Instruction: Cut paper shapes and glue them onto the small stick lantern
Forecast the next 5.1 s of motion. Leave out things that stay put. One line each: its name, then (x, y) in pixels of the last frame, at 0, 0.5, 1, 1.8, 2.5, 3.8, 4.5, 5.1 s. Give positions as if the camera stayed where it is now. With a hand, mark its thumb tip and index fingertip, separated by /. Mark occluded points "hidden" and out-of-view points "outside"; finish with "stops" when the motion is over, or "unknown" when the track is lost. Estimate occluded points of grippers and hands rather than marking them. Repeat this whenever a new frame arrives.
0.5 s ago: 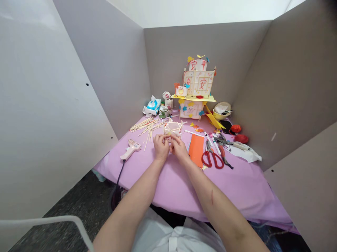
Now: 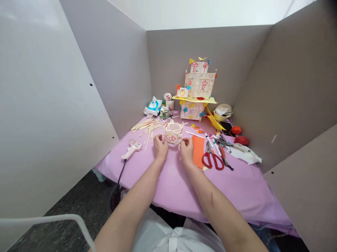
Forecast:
left hand: (164, 142)/(162, 136) (165, 141)/(166, 137) (164, 141)/(162, 132) (169, 143)/(165, 137) (170, 142)/(166, 134) (165, 140)/(164, 141) (175, 145)/(173, 143) (176, 144)/(178, 143)
right hand: (181, 142)/(182, 140) (178, 147)/(177, 138) (174, 149)/(174, 140) (181, 145)/(182, 137) (180, 145)/(182, 137) (173, 150)/(172, 142) (174, 148)/(174, 146) (177, 142)/(176, 142)

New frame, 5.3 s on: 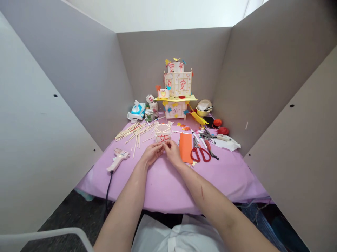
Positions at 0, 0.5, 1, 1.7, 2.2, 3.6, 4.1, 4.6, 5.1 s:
left hand: (164, 146)/(165, 144) (165, 147)/(166, 145) (164, 145)/(165, 145) (164, 145)/(166, 144) (165, 146)/(164, 146) (165, 146)/(167, 142) (168, 147)/(169, 142) (166, 145)/(167, 141) (162, 149)/(159, 151)
right hand: (165, 144)/(164, 145) (165, 144)/(164, 146) (168, 143)/(166, 145) (164, 144)/(163, 144) (169, 141)/(167, 145) (168, 142)/(166, 142) (169, 142)/(169, 144) (171, 141)/(170, 145) (163, 145)/(163, 142)

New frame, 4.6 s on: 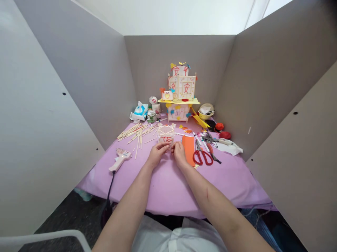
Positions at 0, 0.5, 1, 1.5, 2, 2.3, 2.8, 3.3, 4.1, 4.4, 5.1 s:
left hand: (170, 146)/(170, 143) (166, 151)/(162, 153) (168, 151)/(166, 152) (169, 152)/(170, 152) (173, 149)/(169, 156) (186, 151)/(183, 160) (185, 154)/(181, 160) (184, 153)/(181, 160) stops
right hand: (175, 143)/(173, 147) (167, 147)/(166, 144) (168, 144)/(167, 146) (171, 143)/(169, 147) (188, 137)/(188, 136) (201, 129)/(200, 128) (190, 129)/(188, 128) (187, 128)/(188, 128) (189, 125)/(188, 125) (187, 122)/(187, 120) unknown

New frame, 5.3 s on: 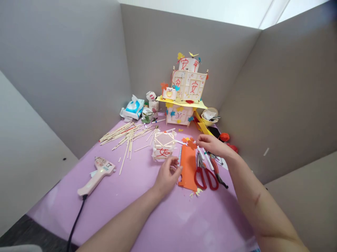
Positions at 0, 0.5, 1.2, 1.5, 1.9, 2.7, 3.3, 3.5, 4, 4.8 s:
small orange paper cutout: (191, 143) (182, 164) (176, 163) (175, 163) (178, 161) (187, 162) (186, 165) (184, 163) (176, 154) (176, 158)
pale pink hot glue gun: (98, 174) (98, 174) (98, 174) (98, 174) (98, 174) (98, 174) (92, 173) (84, 170) (148, 162) (150, 161)
left hand: (181, 169)/(180, 166) (180, 166)/(176, 164) (178, 165)/(175, 166) (176, 166)/(172, 167) (176, 167)/(175, 162) (171, 175)/(174, 167) (95, 178)/(91, 171) (90, 177)/(89, 169) (153, 173)/(157, 172) (157, 168)/(158, 170)
right hand: (197, 142)/(198, 144) (187, 161)/(188, 165) (181, 163)/(184, 161) (179, 167)/(180, 167) (184, 163)/(185, 162) (188, 165)/(186, 167) (185, 167)/(185, 166) (185, 167)/(185, 166) (178, 156)/(178, 154) (179, 160)/(179, 160)

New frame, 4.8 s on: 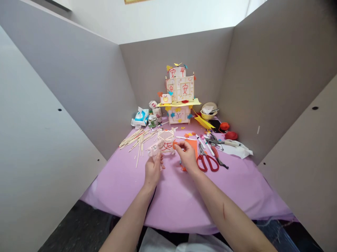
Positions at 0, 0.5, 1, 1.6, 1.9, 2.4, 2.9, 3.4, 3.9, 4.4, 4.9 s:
small orange paper cutout: (175, 146) (175, 145) (175, 145) (169, 138) (167, 138) stops
pale pink hot glue gun: (155, 150) (156, 150) (157, 150) (145, 154) (140, 156) (138, 156) (139, 156) (140, 156) (140, 155) (141, 155) (126, 157)
left hand: (160, 152)/(163, 156) (160, 153)/(163, 158) (160, 154)/(163, 159) (147, 159)/(154, 159) (142, 161)/(150, 160) (138, 163)/(147, 160) (139, 163)/(147, 159) (140, 162)/(148, 159) (141, 161)/(147, 158) (141, 161)/(148, 158) (130, 162)/(127, 160)
right hand: (176, 145)/(176, 146) (176, 145)/(177, 147) (176, 145)/(177, 147) (165, 138)/(165, 141) (162, 139)/(164, 142) (161, 139)/(164, 142) (163, 141)/(164, 142) (164, 145)/(163, 142) (167, 149)/(163, 141) (167, 148)/(165, 139) (180, 152)/(178, 145)

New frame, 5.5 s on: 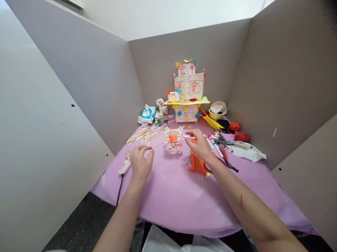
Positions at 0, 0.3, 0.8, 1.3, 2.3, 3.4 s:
small orange paper cutout: (173, 139) (173, 139) (173, 138) (175, 138) (176, 140) (163, 134)
left hand: (152, 150)/(152, 149) (170, 139)/(169, 140) (171, 139)/(169, 140) (174, 140)/(172, 140) (172, 148)/(164, 139) (164, 141)/(165, 138)
right hand: (188, 138)/(186, 134) (179, 142)/(174, 129) (177, 141)/(173, 133) (179, 140)/(175, 133) (192, 132)/(186, 122) (183, 136)/(179, 131)

